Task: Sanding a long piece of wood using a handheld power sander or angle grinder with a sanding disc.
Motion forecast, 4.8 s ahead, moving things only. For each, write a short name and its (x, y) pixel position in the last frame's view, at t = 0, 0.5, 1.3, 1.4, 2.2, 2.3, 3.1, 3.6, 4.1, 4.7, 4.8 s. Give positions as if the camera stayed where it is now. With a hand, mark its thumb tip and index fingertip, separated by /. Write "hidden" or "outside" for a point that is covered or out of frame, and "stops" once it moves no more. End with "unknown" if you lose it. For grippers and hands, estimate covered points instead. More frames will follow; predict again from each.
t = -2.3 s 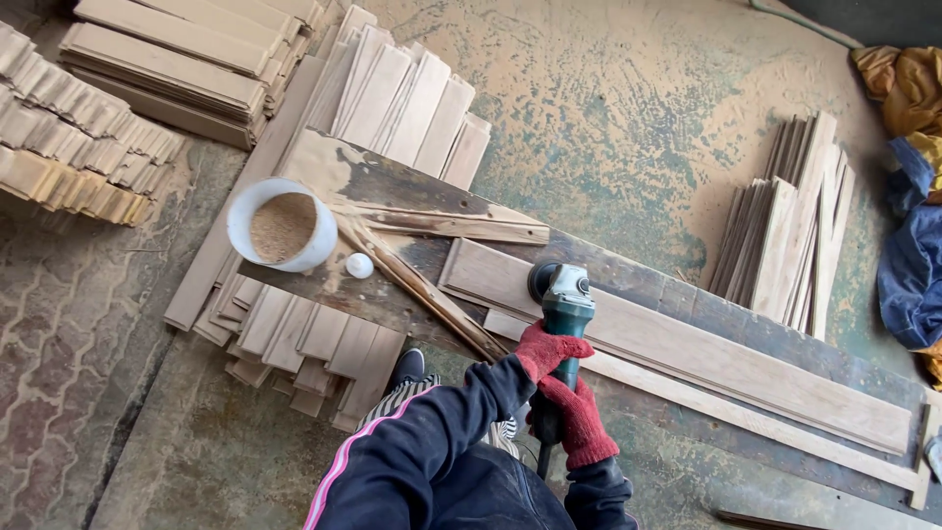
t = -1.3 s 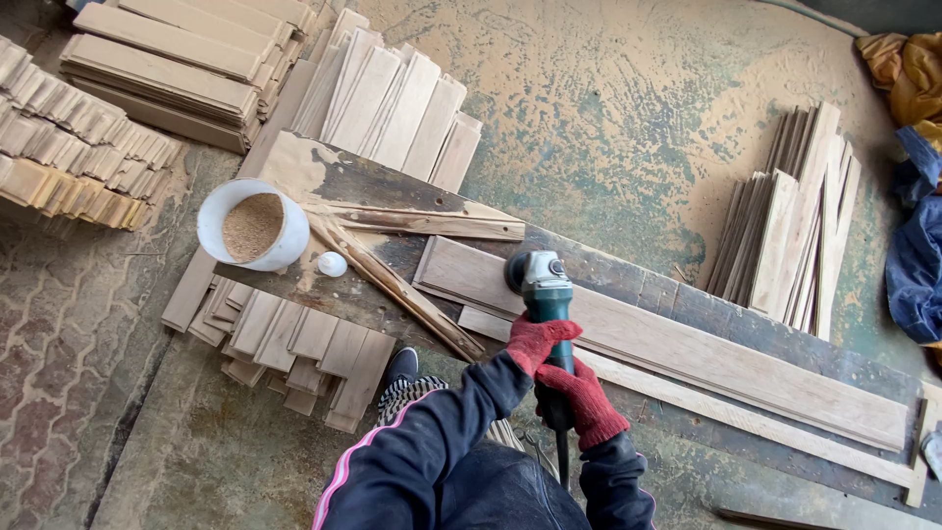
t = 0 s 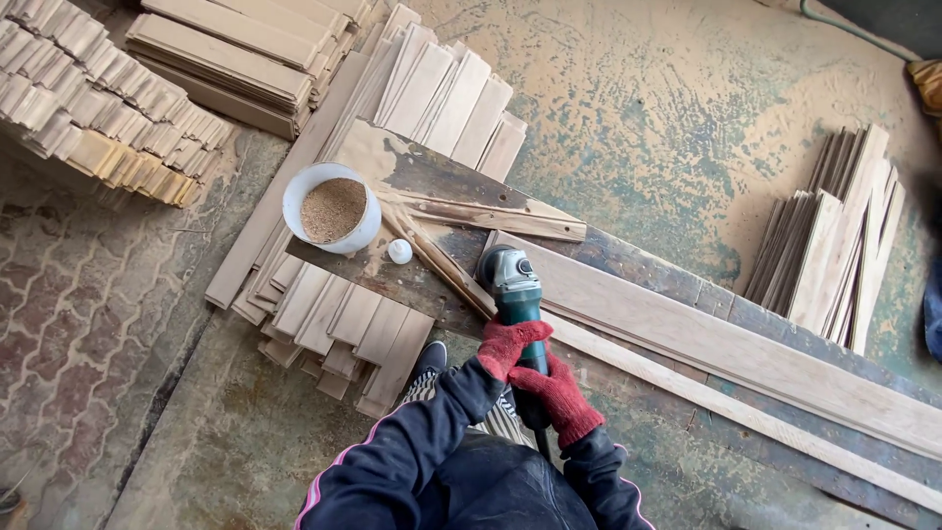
teal angle grinder: (518, 303) (555, 316) (599, 338) (566, 326) (619, 319) (595, 309) (536, 284) (662, 334) (589, 310) (558, 306) (538, 307)
left hand: (547, 331)/(537, 321) (576, 349)/(562, 335) (617, 375)/(601, 358) (588, 362)/(575, 347) (638, 354)/(620, 341) (615, 343)/(598, 330) (563, 312)/(546, 302) (678, 368)/(652, 356) (610, 342)/(596, 328) (582, 338)/(567, 325) (564, 334)/(551, 322)
right hand: (516, 376)/(522, 368) (544, 386)/(545, 381) (579, 405)/(575, 401) (554, 398)/(555, 389) (597, 385)/(590, 385) (578, 376)/(575, 374) (534, 354)/(537, 350) (629, 387)/(616, 390) (576, 379)/(572, 378) (550, 380)/(550, 376) (536, 380)/(536, 371)

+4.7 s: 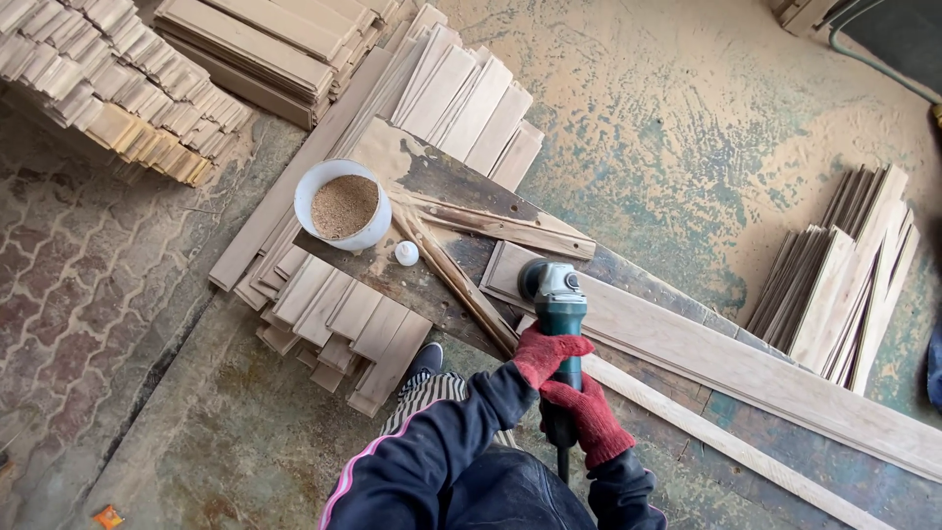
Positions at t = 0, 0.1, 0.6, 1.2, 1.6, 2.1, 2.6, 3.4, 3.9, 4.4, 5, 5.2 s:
teal angle grinder: (561, 315) (540, 315) (622, 357) (530, 341) (569, 359) (626, 365) (629, 362) (580, 326) (588, 327) (641, 353) (614, 339) (581, 326)
long wide wooden plank: (714, 361) (714, 361) (714, 361) (739, 388) (727, 382) (700, 389) stops
left hand: (583, 348)/(569, 334) (565, 343)/(553, 330) (639, 391)/(626, 370) (550, 384)/(557, 348) (591, 402)/(590, 379) (644, 407)/(632, 382) (643, 405)/(632, 382) (601, 362)/(586, 344) (606, 365)/(593, 346) (655, 392)/(642, 373) (630, 376)/(614, 358) (598, 361)/(586, 344)
right hand: (548, 388)/(549, 384) (534, 387)/(535, 379) (658, 382)/(675, 364) (693, 386)/(751, 371) (681, 398)/(714, 382) (593, 439)/(601, 423) (592, 428)/(601, 415) (560, 399)/(569, 376) (563, 399)/(571, 380) (611, 422)/(617, 406) (584, 410)/(590, 391) (556, 397)/(562, 381)

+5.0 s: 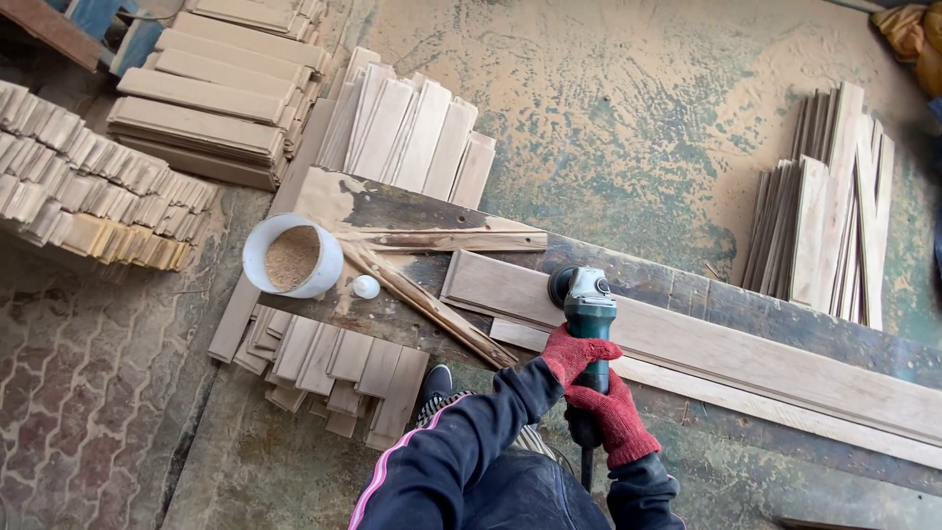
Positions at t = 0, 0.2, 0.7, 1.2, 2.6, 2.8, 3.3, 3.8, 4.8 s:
teal angle grinder: (590, 319) (555, 314) (570, 320) (544, 314) (543, 347) (504, 337) (569, 354) (643, 377) (507, 306)
left hand: (612, 353)/(596, 338) (577, 345)/(565, 331) (590, 347)/(573, 330) (568, 338)/(550, 324) (562, 380)/(552, 361) (526, 369)/(519, 356) (590, 391)/(577, 373) (661, 417)/(645, 397) (533, 327)/(518, 319)
right hand: (574, 396)/(579, 376) (544, 389)/(549, 372) (535, 397)/(557, 381) (520, 398)/(538, 378) (525, 424)/(532, 404) (494, 417)/(502, 394) (550, 433)/(557, 412) (611, 445)/(611, 432) (492, 385)/(506, 363)

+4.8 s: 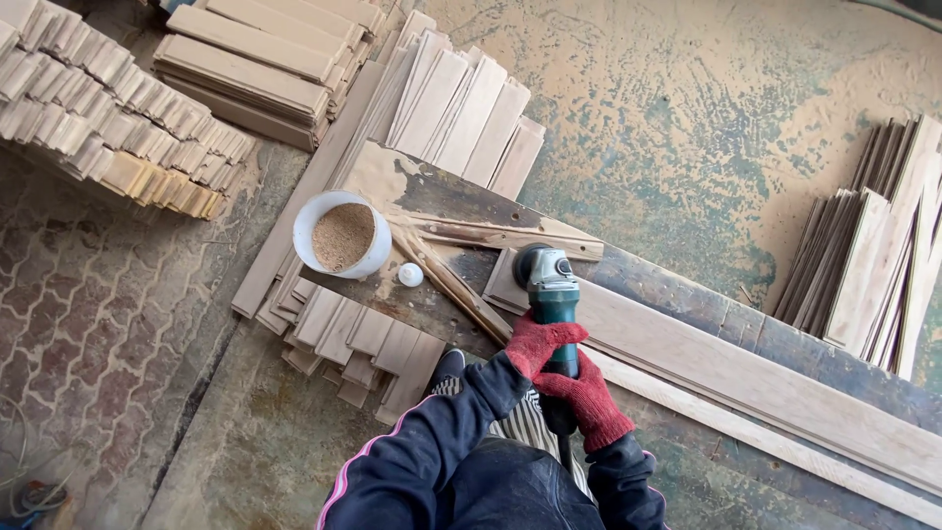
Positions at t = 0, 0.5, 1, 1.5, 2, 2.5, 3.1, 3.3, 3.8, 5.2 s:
teal angle grinder: (553, 303) (693, 371) (605, 332) (621, 353) (545, 334) (657, 382) (587, 353) (550, 330) (568, 316) (679, 365)
left hand: (577, 329)/(560, 317) (720, 410)/(694, 387) (632, 366)/(615, 352) (645, 387)/(625, 368) (573, 359)/(557, 350) (678, 420)/(656, 398) (614, 388)/(598, 371) (573, 346)/(554, 335) (591, 335)/(572, 322) (700, 403)/(675, 382)
right hand: (531, 383)/(545, 362) (667, 443)/(663, 429) (598, 413)/(600, 390) (606, 431)/(606, 410) (553, 413)/(552, 385) (634, 456)/(632, 440) (582, 434)/(582, 407) (544, 415)/(554, 391) (557, 405)/(569, 385) (647, 427)/(642, 417)

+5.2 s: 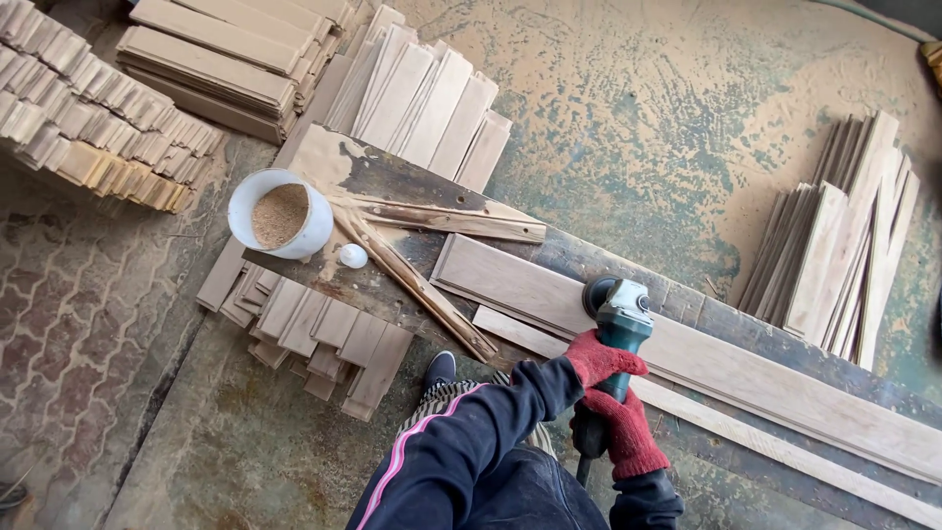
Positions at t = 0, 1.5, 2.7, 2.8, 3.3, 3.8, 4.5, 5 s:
teal angle grinder: (621, 336) (613, 347) (625, 366) (608, 365) (503, 334) (667, 348) (784, 392) (679, 376)
left hand: (639, 369)/(620, 354) (631, 383)/(617, 365) (638, 403)/(619, 376) (624, 398)/(604, 373) (528, 354)/(506, 342) (678, 369)/(652, 353) (818, 430)/(784, 409) (704, 401)/(675, 386)
right hand: (591, 397)/(589, 389) (586, 417)/(586, 403) (575, 432)/(592, 419) (564, 433)/(580, 418) (492, 411)/(507, 380) (661, 421)/(666, 400) (757, 456)/(747, 437) (686, 454)/(677, 422)

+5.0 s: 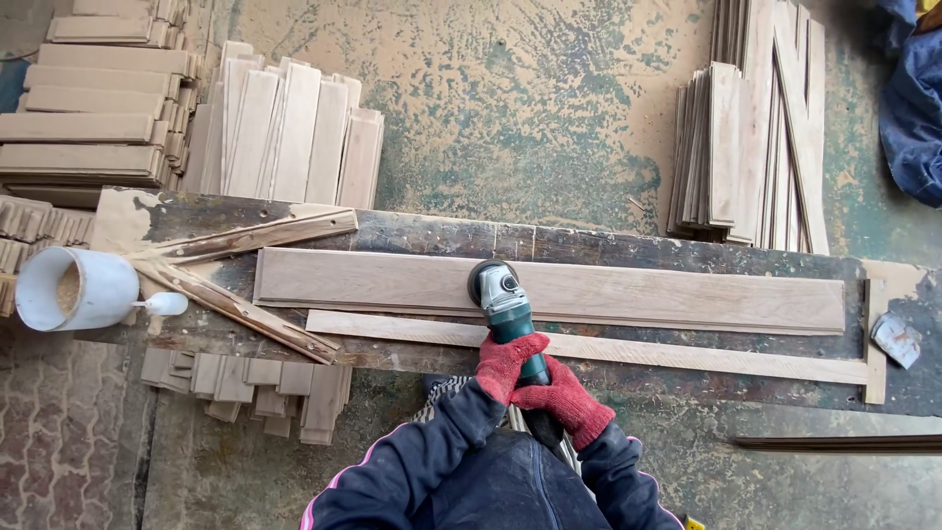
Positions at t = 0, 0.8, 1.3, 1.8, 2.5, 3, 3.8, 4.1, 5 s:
teal angle grinder: (511, 321) (562, 317) (549, 326) (491, 322) (479, 320) (435, 310) (423, 309) (378, 319) (527, 309)
left hand: (540, 339)/(523, 331) (585, 340)/(582, 329) (572, 345)/(572, 339) (512, 342)/(514, 335) (494, 340)/(495, 330) (469, 320)/(464, 316) (457, 325)/(453, 315) (417, 342)/(415, 327) (545, 342)/(535, 323)
right hand: (514, 401)/(516, 369) (563, 390)/(560, 373) (552, 397)/(550, 379) (496, 394)/(499, 374) (476, 389)/(481, 378) (416, 381)/(436, 369) (390, 380)/(411, 369) (355, 393)/(377, 368) (499, 374)/(507, 367)

